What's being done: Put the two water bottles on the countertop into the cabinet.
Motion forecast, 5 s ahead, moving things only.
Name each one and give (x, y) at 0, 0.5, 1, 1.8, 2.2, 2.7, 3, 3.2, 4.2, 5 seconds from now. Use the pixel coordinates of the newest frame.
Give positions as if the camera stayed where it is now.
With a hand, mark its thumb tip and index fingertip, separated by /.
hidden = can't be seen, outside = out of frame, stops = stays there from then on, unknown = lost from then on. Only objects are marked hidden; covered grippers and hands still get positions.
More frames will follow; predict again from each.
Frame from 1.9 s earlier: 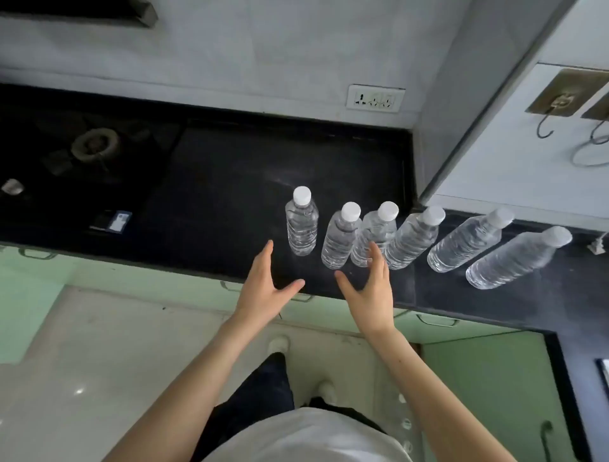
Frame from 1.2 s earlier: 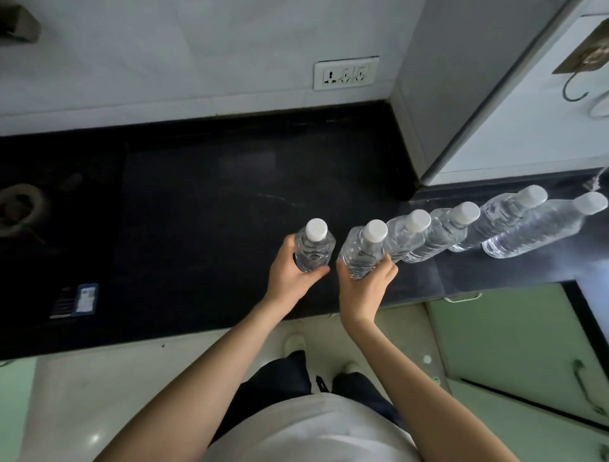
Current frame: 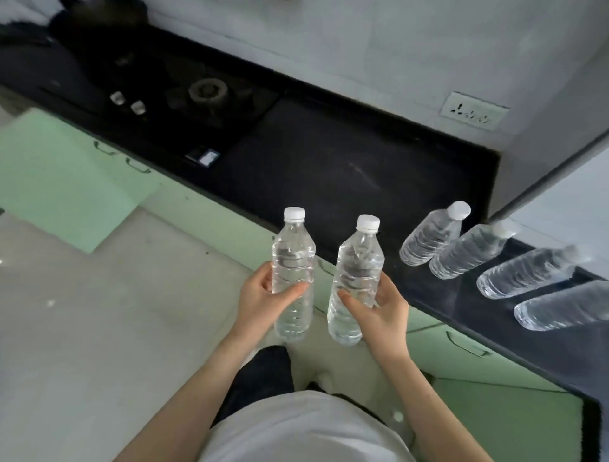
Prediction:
clear water bottle with white cap: (293, 276) (40, 388) outside outside outside outside outside outside outside (73, 150)
clear water bottle with white cap: (356, 281) (136, 329) outside outside outside outside outside outside outside (79, 155)
left hand: (306, 286)/(298, 273) (92, 373)/(73, 371) outside outside outside outside outside outside outside (81, 152)/(84, 151)
right hand: (342, 294)/(352, 274) (139, 349)/(135, 319) outside outside outside outside outside outside outside/(14, 128) (81, 158)/(84, 154)

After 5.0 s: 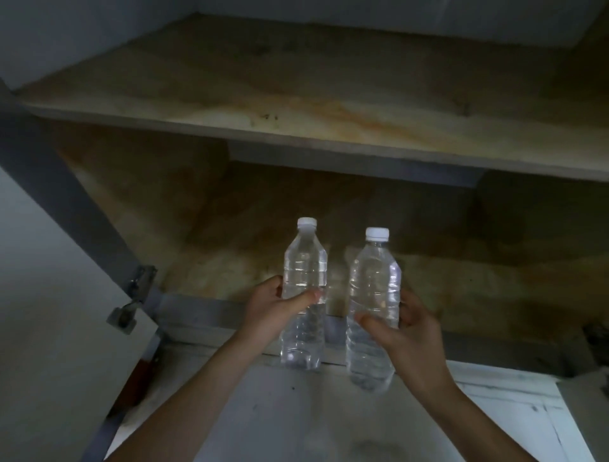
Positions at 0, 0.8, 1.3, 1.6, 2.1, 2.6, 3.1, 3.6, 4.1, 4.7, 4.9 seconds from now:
clear water bottle with white cap: (304, 295) (306, 294) (309, 300) (313, 286) (315, 266) (325, 254) (325, 254) (325, 254) (325, 254) hidden hidden
clear water bottle with white cap: (373, 310) (354, 299) (352, 302) (348, 291) (346, 271) (359, 267) (359, 267) (359, 267) (359, 267) hidden hidden
left hand: (321, 294)/(310, 289) (326, 286)/(308, 292) (306, 324)/(300, 300) (315, 301)/(310, 283) (318, 277)/(311, 263) (307, 323)/(297, 302) unknown
right hand: (357, 319)/(368, 296) (344, 288)/(349, 292) (349, 324)/(358, 302) (344, 310)/(349, 292) (342, 284)/(345, 271) (355, 320)/(365, 302) unknown

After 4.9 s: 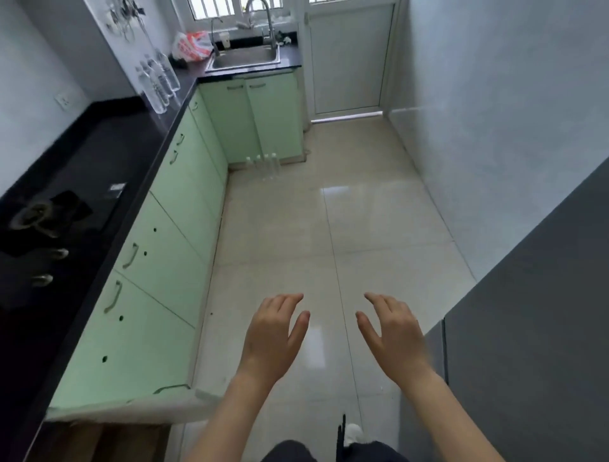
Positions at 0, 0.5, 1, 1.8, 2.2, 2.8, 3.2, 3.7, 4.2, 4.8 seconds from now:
clear water bottle with white cap: (151, 91) (151, 91) (151, 91) (151, 91) (151, 91) (151, 91) (151, 91) (146, 91) (136, 76) (166, 74)
clear water bottle with white cap: (157, 85) (157, 85) (157, 85) (157, 85) (157, 85) (157, 85) (157, 85) (151, 89) (143, 68) (160, 72)
left hand: (305, 309)/(301, 298) (295, 200)/(294, 200) (277, 113)/(276, 116) (253, 74)/(250, 82) (207, 61)/(204, 69) (166, 69)/(162, 81) (156, 86)/(135, 89) (157, 94)/(143, 96) (147, 80)/(140, 82) (169, 77)/(166, 80)
right hand: (359, 312)/(365, 299) (325, 205)/(333, 202) (303, 112)/(310, 113) (270, 68)/(272, 72) (225, 54)/(226, 58) (174, 62)/(171, 67) (161, 78)/(147, 70) (157, 93)/(151, 89) (150, 73)/(144, 71) (167, 75)/(162, 75)

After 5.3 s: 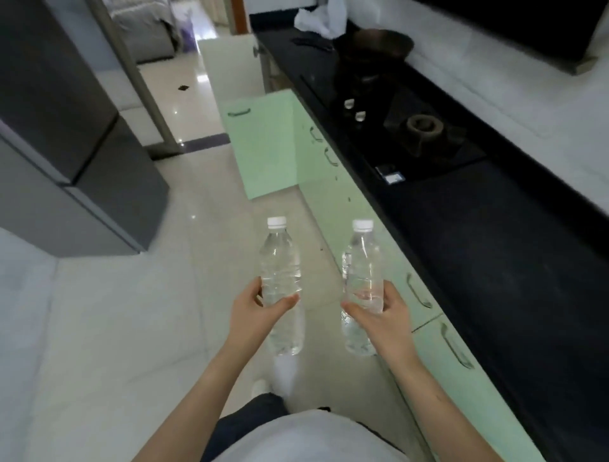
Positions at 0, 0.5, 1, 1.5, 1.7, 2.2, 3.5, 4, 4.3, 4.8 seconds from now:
clear water bottle with white cap: (282, 287) (107, 235) (104, 142) (87, 93) (87, 61) (147, 40) (242, 60) (267, 121) (279, 138) (291, 145)
clear water bottle with white cap: (363, 289) (186, 212) (154, 122) (132, 86) (131, 62) (178, 38) (249, 68) (274, 135) (281, 142) (291, 153)
left hand: (297, 297)/(285, 286) (120, 238)/(117, 238) (117, 144)/(109, 147) (96, 93)/(92, 97) (95, 65)/(91, 64) (152, 41)/(150, 42) (240, 62)/(241, 63) (266, 122)/(267, 123) (277, 140)/(279, 140) (288, 147)/(290, 147)
right hand: (344, 306)/(359, 291) (177, 232)/(189, 218) (149, 135)/(156, 126) (126, 94)/(133, 89) (124, 70)/(131, 66) (171, 44)/(178, 41) (242, 69)/(250, 70) (268, 135)/(276, 136) unknown

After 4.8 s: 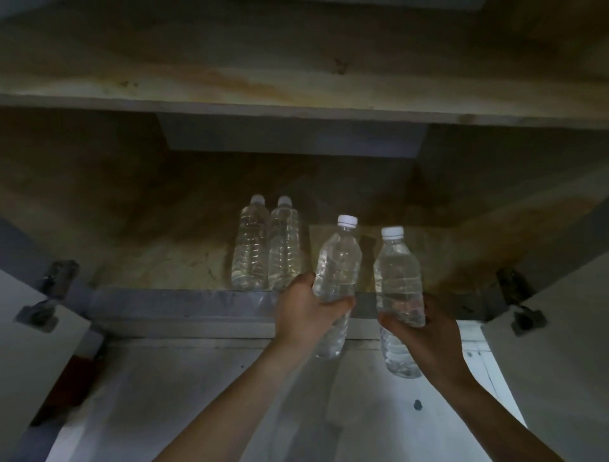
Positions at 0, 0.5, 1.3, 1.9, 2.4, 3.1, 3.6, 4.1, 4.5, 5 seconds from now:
clear water bottle with white cap: (335, 286) (342, 281) (344, 281) (328, 252) (320, 253) stops
clear water bottle with white cap: (400, 302) (391, 293) (392, 298) (386, 291) (371, 272) (353, 265) (349, 252) (392, 182) stops
left hand: (355, 298)/(334, 295) (359, 280)/(331, 284) (350, 320)/(336, 291) (339, 279)/(325, 260) (306, 274)/(296, 250) (296, 278)/(290, 257) (292, 287)/(289, 265) unknown
right hand: (379, 318)/(394, 302) (372, 303)/(388, 291) (373, 307)/(389, 296) (366, 299)/(383, 293) (355, 273)/(362, 274) (340, 279)/(352, 254) (340, 267)/(351, 244) outside/(603, 175) unknown

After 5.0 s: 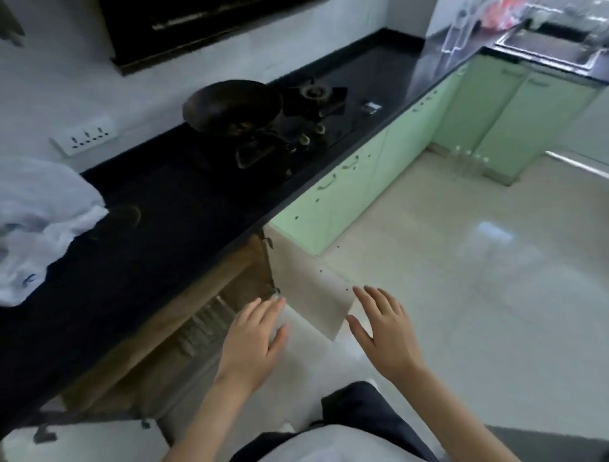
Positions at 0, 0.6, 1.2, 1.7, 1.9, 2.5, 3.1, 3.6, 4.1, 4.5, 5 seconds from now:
clear water bottle with white cap: (454, 31) (454, 31) (454, 31) (454, 31) (454, 31) (454, 31) (454, 31) (454, 31) (447, 29) (453, 22) (510, 35)
clear water bottle with white cap: (466, 27) (466, 27) (466, 27) (466, 27) (466, 27) (466, 27) (466, 27) (466, 27) (456, 29) (457, 17) (489, 31)
left hand: (284, 324)/(282, 300) (487, 238)/(475, 233) (517, 148)/(507, 150) (523, 72)/(516, 75) (514, 76)/(504, 81) (499, 31)/(489, 36) (462, 16)/(453, 21) (450, 30)/(436, 28) (454, 33)/(442, 30) (458, 27)/(451, 26) (508, 35)/(504, 41)
right hand: (351, 313)/(356, 290) (551, 258)/(550, 255) (562, 168)/(561, 172) (556, 83)/(558, 86) (546, 80)/(545, 85) (523, 32)/(520, 35) (483, 25)/(483, 23) (464, 27)/(463, 22) (457, 34)/(454, 30) (462, 24)/(456, 19) (497, 36)/(490, 34)

